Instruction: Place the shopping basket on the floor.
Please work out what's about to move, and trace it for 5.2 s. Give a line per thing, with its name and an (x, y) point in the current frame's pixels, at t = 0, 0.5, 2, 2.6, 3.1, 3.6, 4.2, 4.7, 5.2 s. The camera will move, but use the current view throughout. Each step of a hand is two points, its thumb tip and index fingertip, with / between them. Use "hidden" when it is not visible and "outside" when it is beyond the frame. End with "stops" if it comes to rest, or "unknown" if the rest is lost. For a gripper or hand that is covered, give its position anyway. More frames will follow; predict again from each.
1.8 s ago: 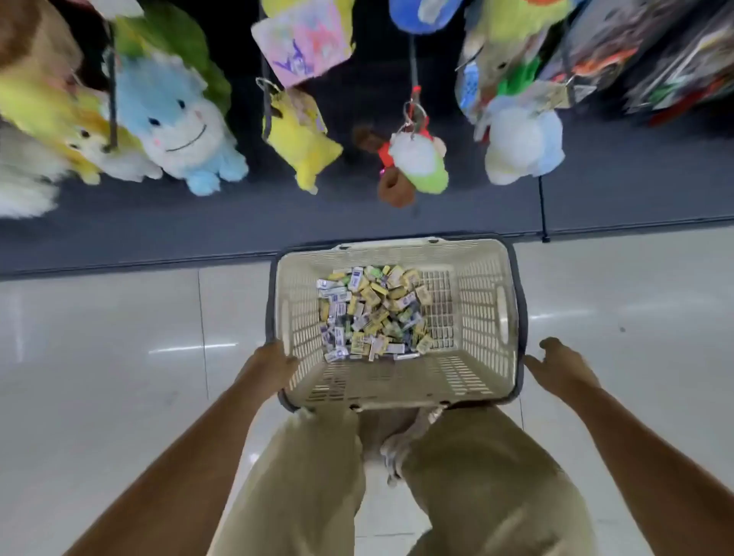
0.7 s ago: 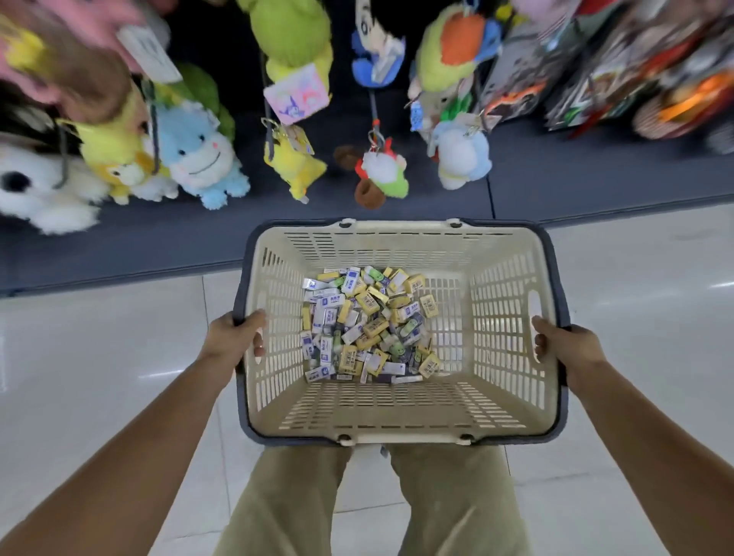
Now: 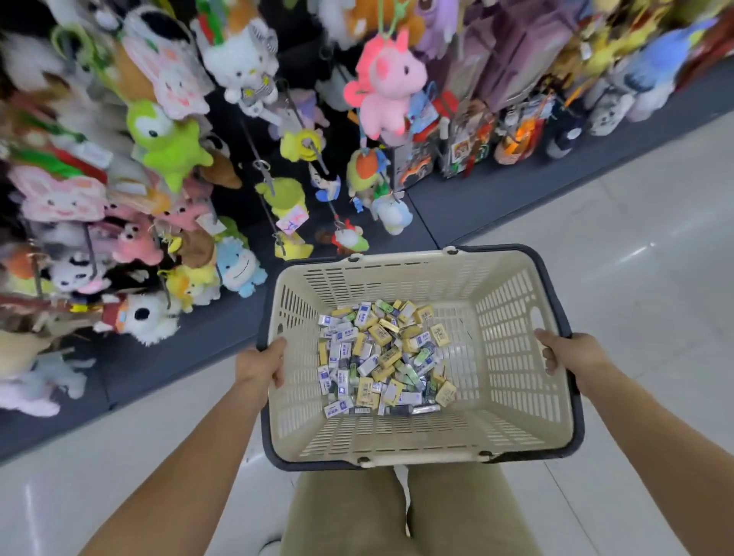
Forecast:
beige shopping basket: (419, 358) (503, 350) outside outside outside outside outside outside outside
left hand: (283, 341)/(278, 362) (375, 278)/(363, 296) outside outside outside outside outside outside outside
right hand: (534, 332)/(548, 350) (634, 376)/(641, 390) outside outside outside outside outside outside outside

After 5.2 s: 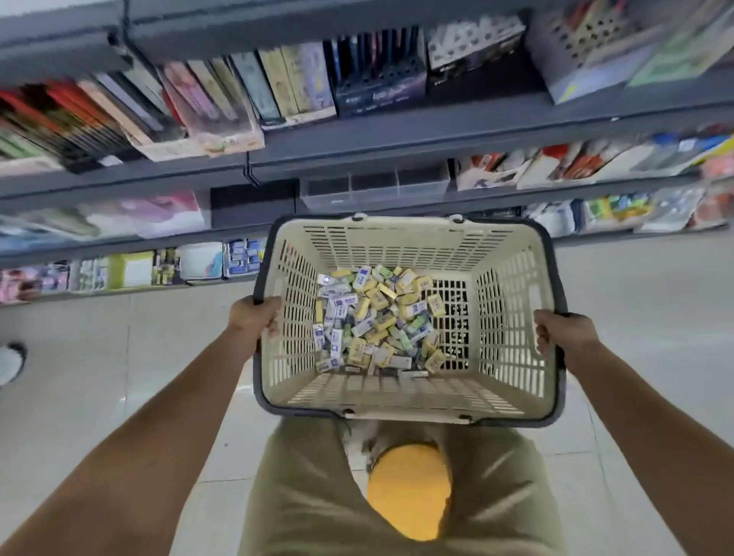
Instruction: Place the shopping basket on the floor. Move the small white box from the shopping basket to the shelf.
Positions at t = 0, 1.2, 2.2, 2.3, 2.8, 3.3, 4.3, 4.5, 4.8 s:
small white and blue box: hidden hidden hidden hidden hidden hidden (344, 284) (340, 284) (327, 281)
small white and blue box: hidden (340, 287) (351, 287) (345, 285) (334, 287) (331, 283) (331, 275) (327, 275) (315, 274)
left hand: (279, 305)/(276, 310) (363, 308)/(353, 286) (357, 296)/(355, 288) (351, 297)/(347, 286) (338, 294)/(341, 293) (334, 291)/(338, 284) (340, 281)/(337, 274) (335, 282)/(334, 277) (321, 278)/(321, 274)
right hand: (533, 321)/(540, 328) (427, 303)/(432, 285) (387, 297)/(393, 286) (380, 298)/(386, 286) (362, 297)/(364, 296) (361, 296)/(358, 291) (353, 285)/(354, 287) (349, 291)/(350, 286) (351, 277)/(350, 276)

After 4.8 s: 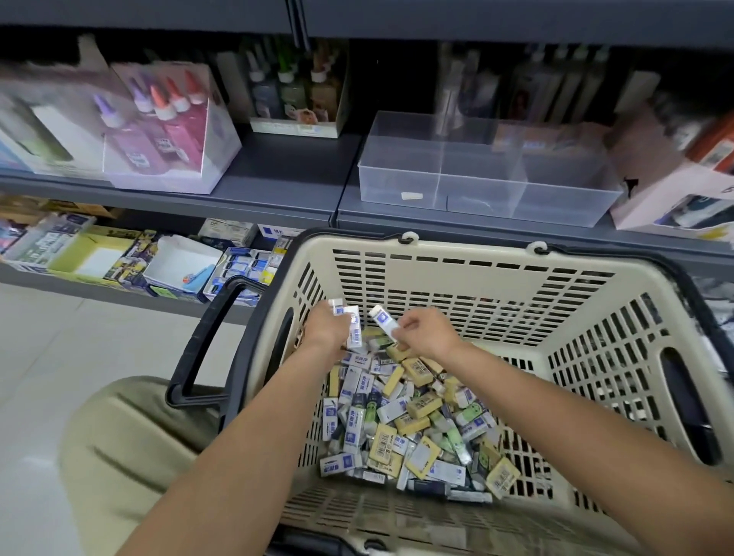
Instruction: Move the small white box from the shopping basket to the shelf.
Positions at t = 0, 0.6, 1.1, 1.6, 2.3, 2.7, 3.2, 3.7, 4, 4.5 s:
small white and blue box: hidden hidden (467, 399) (448, 310) (379, 158) (368, 179) stops
small white and blue box: (384, 321) (440, 331) (436, 333) (407, 278) (337, 180) (348, 187) (386, 136) (374, 168) (371, 165) (368, 160)
small white and blue box: (352, 327) (418, 324) (414, 322) (389, 262) (315, 166) (326, 171) (330, 161) (344, 170) (355, 167) (373, 150)
small white and blue box: (336, 308) (406, 314) (404, 311) (375, 250) (299, 164) (311, 169) (317, 160) (327, 165) (336, 167) (335, 162)
left hand: (344, 318)/(346, 311) (443, 331)/(432, 319) (437, 331)/(428, 315) (410, 274)/(401, 253) (333, 173)/(321, 156) (344, 178)/(332, 164) (344, 164)/(335, 154) (343, 179)/(344, 163) (352, 172)/(352, 160) (344, 168)/(344, 153)
right hand: (394, 331)/(393, 329) (448, 342)/(451, 349) (472, 398)/(470, 391) (459, 299)/(448, 292) (382, 149)/(381, 151) (369, 174)/(367, 168) (388, 108)/(383, 110) (378, 153)/(371, 158) (364, 146)/(362, 154) (381, 146)/(374, 145)

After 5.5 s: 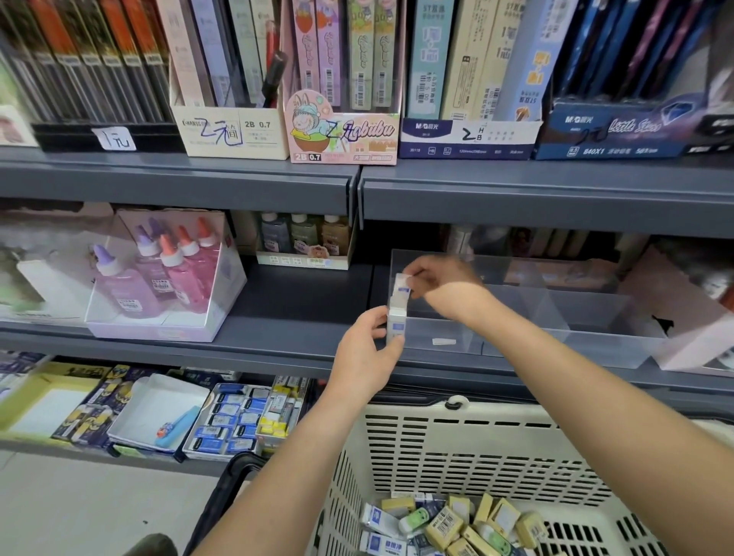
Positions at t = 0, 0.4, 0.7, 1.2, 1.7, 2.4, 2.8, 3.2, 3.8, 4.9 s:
left hand: (402, 335)/(392, 306) (401, 336)/(392, 307) (399, 334)/(382, 304) (403, 521)/(406, 470) (395, 541)/(396, 482) outside/(400, 508) outside/(402, 519) outside/(406, 523) outside/(405, 506) (420, 536)/outside
right hand: (410, 279)/(402, 279) (410, 292)/(402, 281) (479, 380)/(462, 358) outside/(382, 525) outside/(449, 519) outside/(422, 549) outside outside outside outside/(424, 549)

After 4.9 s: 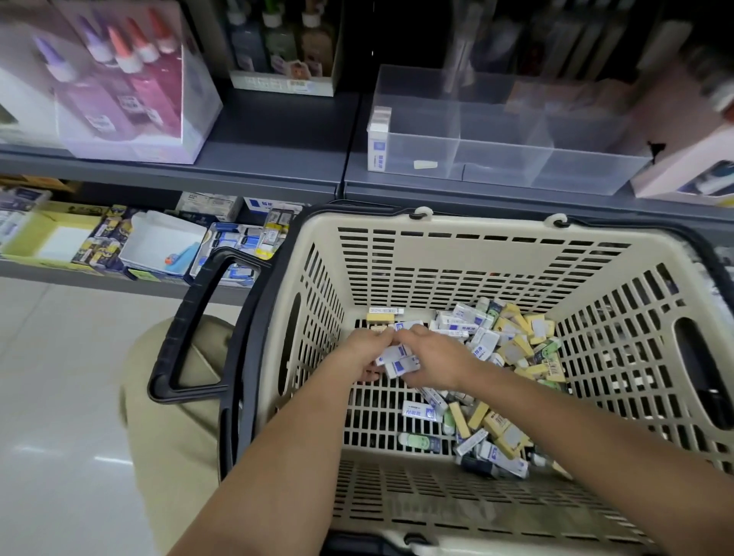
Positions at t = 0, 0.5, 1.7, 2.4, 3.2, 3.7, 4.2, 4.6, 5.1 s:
small white and blue box: hidden hidden hidden hidden hidden (443, 316) (463, 305) (460, 301) (447, 293)
bunch of small white and blue boxes: (396, 359) (402, 331) (385, 342) (388, 344) (393, 344) (403, 322) (415, 305) stops
left hand: (391, 331)/(393, 348) (409, 337)/(415, 326) (404, 330)/(397, 326) (412, 334)/(402, 326) (410, 310)/(410, 335) (429, 326)/(430, 323) (443, 321)/(440, 306) (443, 313)/(438, 290) (450, 299)/(443, 289)
right hand: (404, 377)/(394, 340) (410, 333)/(419, 319) (447, 329)/(449, 312) (458, 333)/(451, 312) (417, 349)/(401, 319) (433, 340)/(429, 309) (453, 321)/(454, 312) (461, 297)/(462, 289) (443, 311)/(452, 294)

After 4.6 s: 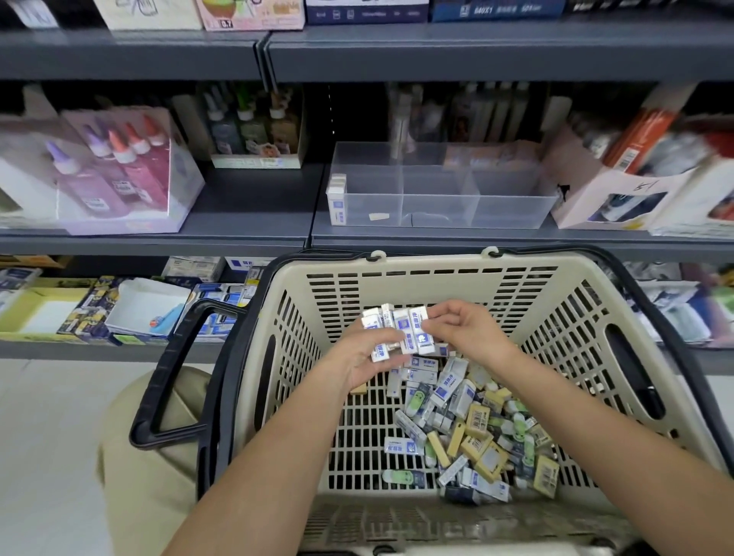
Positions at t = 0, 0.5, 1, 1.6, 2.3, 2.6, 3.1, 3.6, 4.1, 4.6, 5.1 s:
small white and blue box: hidden (396, 384) (396, 384) (395, 379) (411, 327) (411, 290) (385, 216) (345, 168) (325, 162) stops
small white and blue box: (422, 330) (409, 324) (411, 342) (358, 348) (387, 326) (382, 282) (320, 213) (315, 207) (320, 211) (336, 196) (354, 147)
bunch of small white and blue boxes: (384, 330) (383, 333) (385, 344) (346, 352) (374, 329) (369, 285) (308, 213) (303, 207) (306, 209) stops
left hand: (408, 343)/(403, 322) (411, 329)/(407, 321) (413, 336)/(412, 341) (371, 345)/(362, 340) (408, 329)/(402, 317) (403, 287)/(394, 265) (334, 205)/(311, 187) (327, 200)/(304, 183) (334, 205)/(311, 186) (318, 195)/(309, 190) (318, 201)/(306, 192)
right hand: (421, 325)/(422, 319) (406, 340)/(413, 324) (420, 331)/(414, 314) (399, 379)/(401, 361) (412, 329)/(412, 310) (414, 280)/(411, 272) (399, 208)/(394, 193) (350, 164)/(340, 160) (323, 165)/(330, 172) (338, 179)/(337, 179) (360, 140)/(356, 135)

